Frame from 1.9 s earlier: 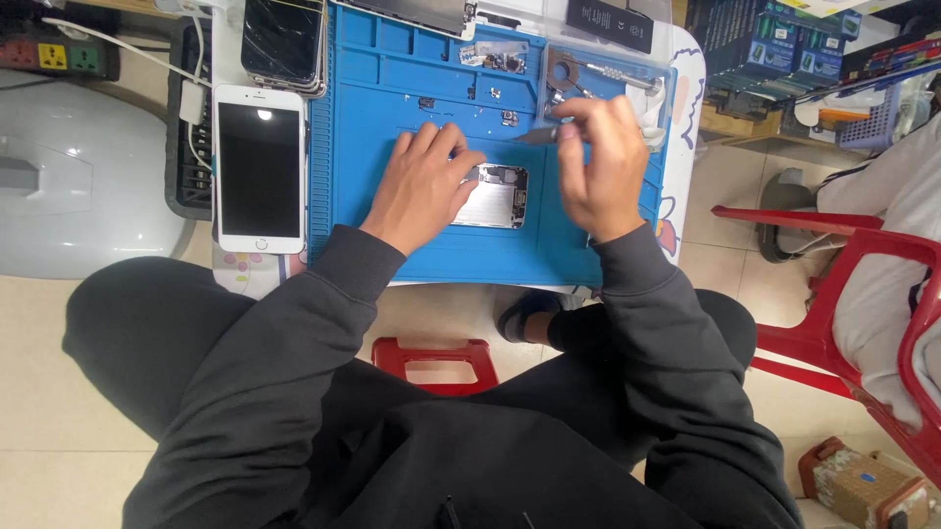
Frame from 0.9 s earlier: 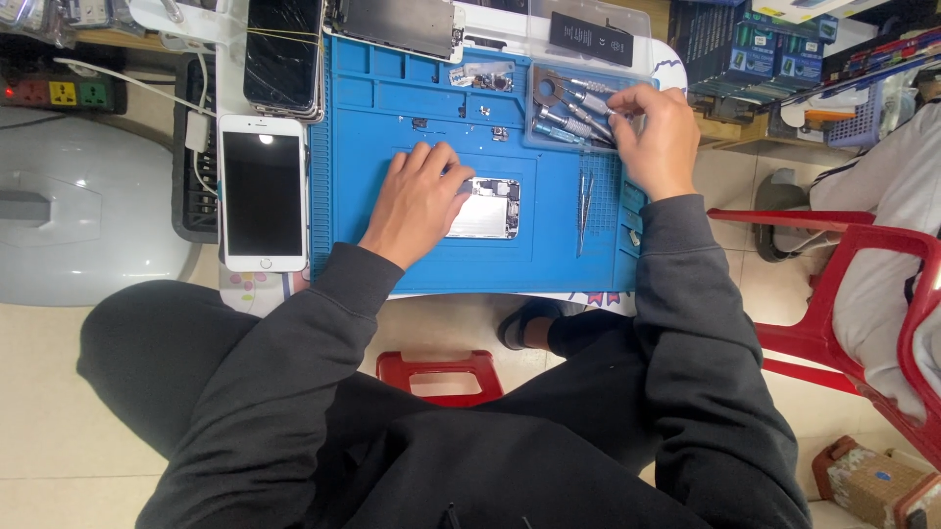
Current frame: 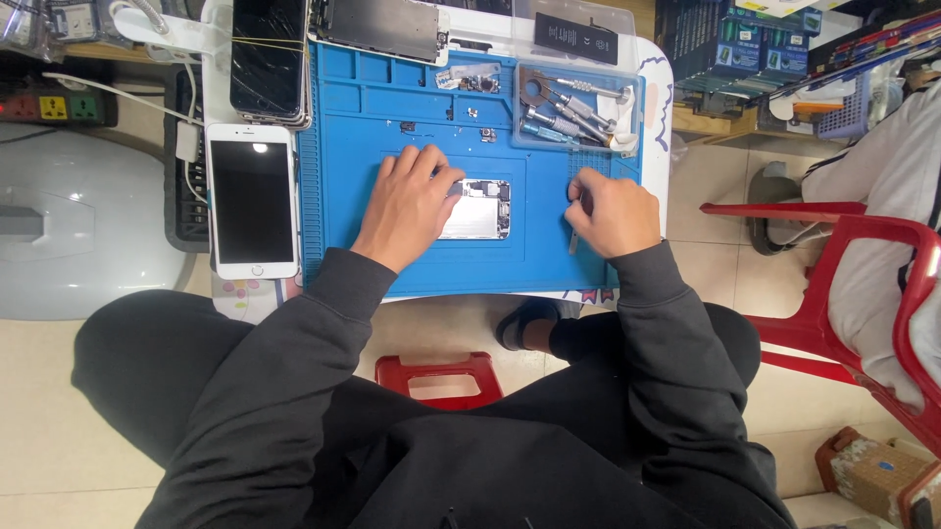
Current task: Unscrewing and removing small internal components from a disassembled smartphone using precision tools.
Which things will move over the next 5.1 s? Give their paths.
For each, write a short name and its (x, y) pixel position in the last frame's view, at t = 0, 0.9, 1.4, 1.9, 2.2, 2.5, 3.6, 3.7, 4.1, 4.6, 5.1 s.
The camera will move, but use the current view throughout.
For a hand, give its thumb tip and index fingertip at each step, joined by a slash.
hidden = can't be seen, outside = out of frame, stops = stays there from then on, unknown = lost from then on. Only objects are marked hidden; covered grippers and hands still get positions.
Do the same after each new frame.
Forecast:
curved metal tweezers: (578, 215) (535, 179) (508, 182) (506, 182) (502, 183) (505, 181) (522, 175) (524, 175) (546, 171) (532, 199) (529, 199)
left hand: (453, 196)/(455, 181) (455, 195)/(457, 181) (455, 196)/(456, 181) (456, 196)/(457, 181) (456, 196)/(457, 180) (456, 196)/(457, 181) (464, 189)/(458, 191) (466, 187)/(459, 191) stops
right hand: (577, 205)/(576, 201) (505, 177)/(500, 169) (484, 182)/(480, 180) (482, 180)/(480, 182) (480, 181)/(479, 186) (481, 180)/(479, 182) (490, 178)/(483, 183) (491, 178)/(487, 183) (510, 173)/(510, 162) (496, 187)/(491, 191) (492, 190)/(487, 194)

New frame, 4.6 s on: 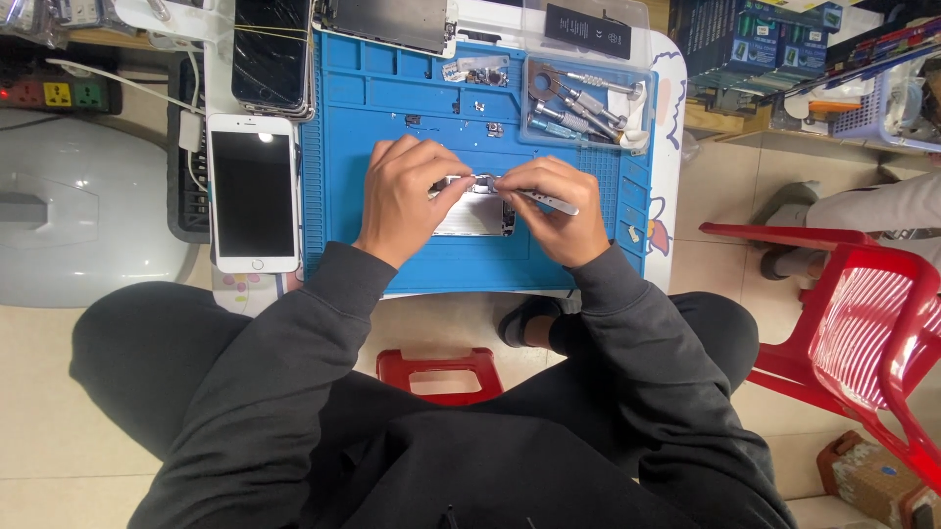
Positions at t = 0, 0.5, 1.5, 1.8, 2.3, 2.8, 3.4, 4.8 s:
curved metal tweezers: (538, 197) (535, 197) (538, 195) (543, 194) (588, 217) (582, 220) stops
right hand: (501, 184)/(496, 187) (497, 187)/(491, 190) (501, 185)/(494, 189) (506, 188)/(501, 190) (561, 211)/(559, 207) (556, 214)/(552, 210) stops

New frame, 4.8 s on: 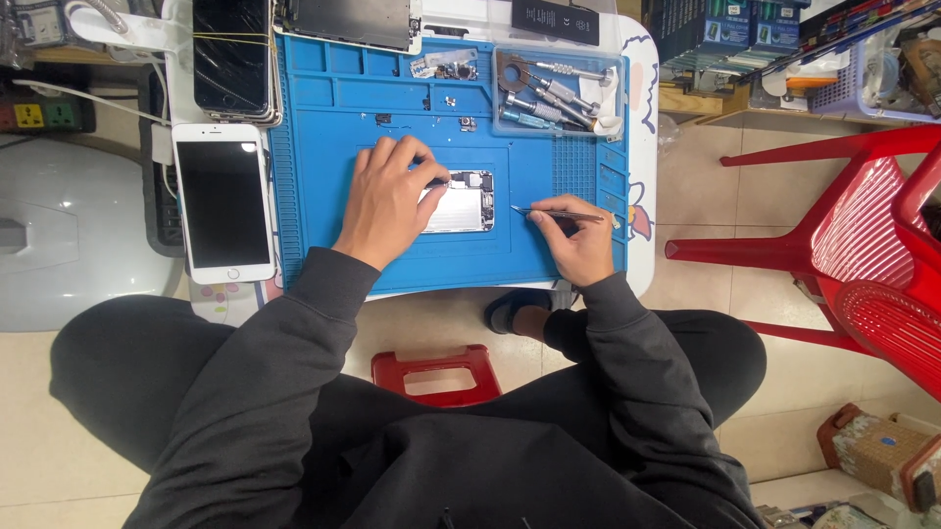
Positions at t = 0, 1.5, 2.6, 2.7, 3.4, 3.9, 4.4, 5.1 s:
curved metal tweezers: (560, 213) (482, 230) (477, 223) (475, 224) (479, 223) (475, 228) (475, 227) (483, 216)
right hand: (535, 207)/(530, 205) (464, 212)/(465, 211) (458, 205)/(458, 208) (457, 206)/(457, 209) (458, 205)/(461, 208) (457, 208)/(459, 211) (457, 208)/(459, 209) (462, 199)/(463, 203)

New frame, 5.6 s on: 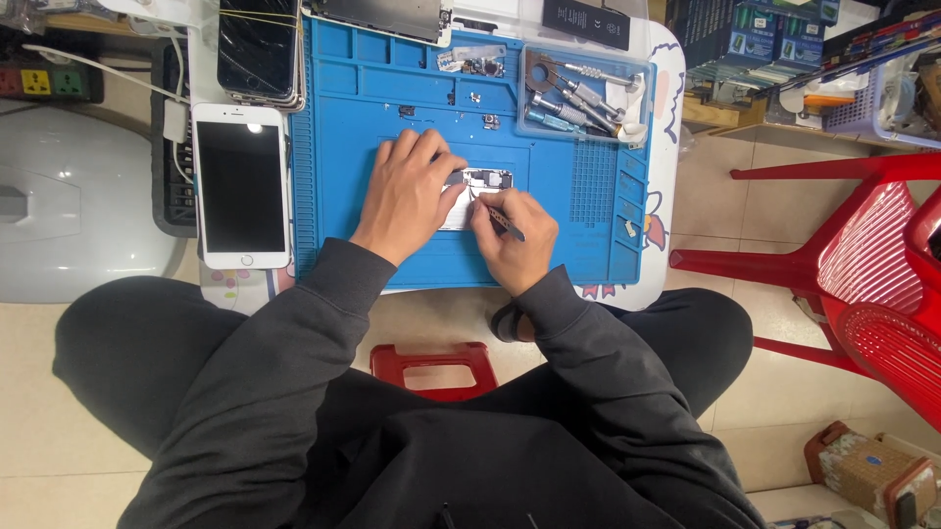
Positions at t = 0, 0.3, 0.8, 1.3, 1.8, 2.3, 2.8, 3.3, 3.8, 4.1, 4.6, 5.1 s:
curved metal tweezers: (500, 219) (495, 226) (503, 220) (506, 210) (505, 210) (512, 210) (512, 210) (544, 183) (531, 149) (555, 159) (523, 162) (504, 172)
right hand: (479, 200)/(481, 204) (477, 206)/(479, 210) (481, 200)/(483, 198) (488, 201)/(483, 194) (488, 202)/(481, 198) (492, 201)/(484, 201) (494, 205)/(487, 205) (511, 179)/(514, 165) (539, 163)/(529, 143) (543, 160)/(550, 137) (521, 169)/(521, 132) (507, 173)/(505, 169)

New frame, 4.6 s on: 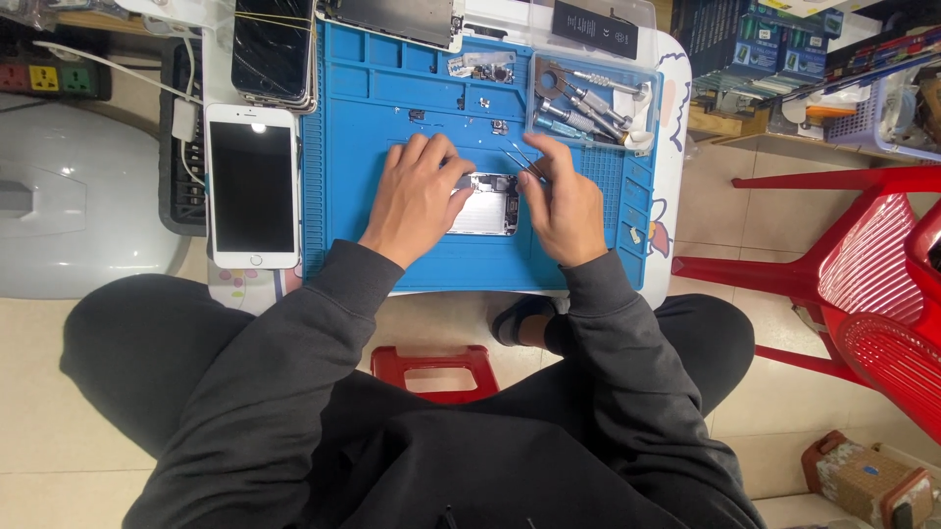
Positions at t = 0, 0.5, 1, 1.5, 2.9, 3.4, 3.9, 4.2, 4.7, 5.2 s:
curved metal tweezers: (531, 168) (512, 177) (508, 179) (508, 179) (513, 189) (513, 195) (524, 180) (487, 185) (474, 187) (472, 188)
left hand: (467, 189)/(467, 173) (468, 189)/(467, 174) (467, 189)/(467, 173) (467, 189)/(467, 173) (467, 187)/(466, 175) (467, 189)/(465, 175) (452, 194)/(451, 173) (420, 203)/(408, 170) (411, 235)/(392, 192) (406, 229)/(395, 218)
right hand: (529, 174)/(530, 138) (515, 178)/(513, 173) (512, 178)/(510, 175) (515, 179)/(510, 174) (505, 190)/(509, 187) (506, 197)/(509, 192) (520, 180)/(520, 173) (469, 192)/(476, 171) stops

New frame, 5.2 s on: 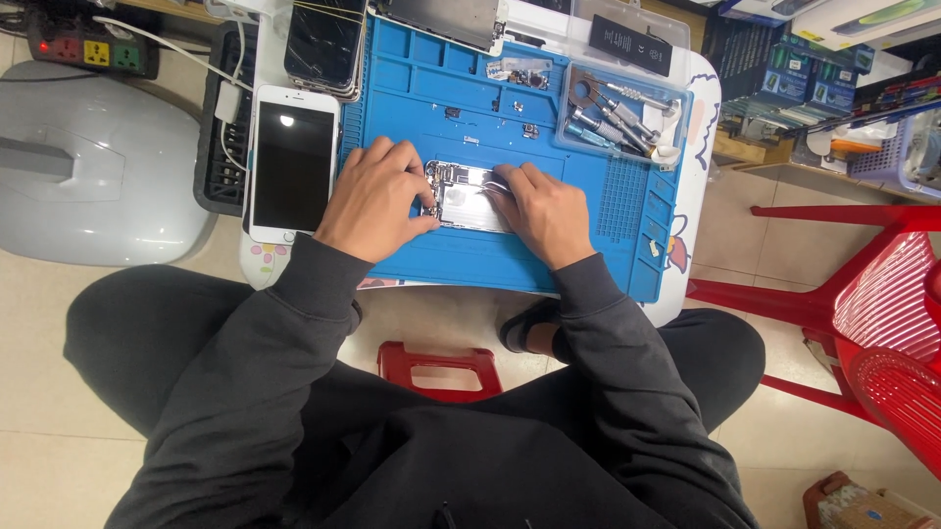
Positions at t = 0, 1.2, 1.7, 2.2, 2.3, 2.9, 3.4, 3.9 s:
phone logic board: (472, 176) (472, 176) (473, 174) (471, 173) (471, 172) (469, 173) (467, 175) (491, 164)
left hand: (431, 222)/(422, 210) (437, 218)/(427, 205) (439, 214)/(428, 201) (440, 216)/(426, 200) (438, 215)/(425, 199) (435, 214)/(424, 199) (433, 212)/(423, 204) (454, 182)/(448, 180)

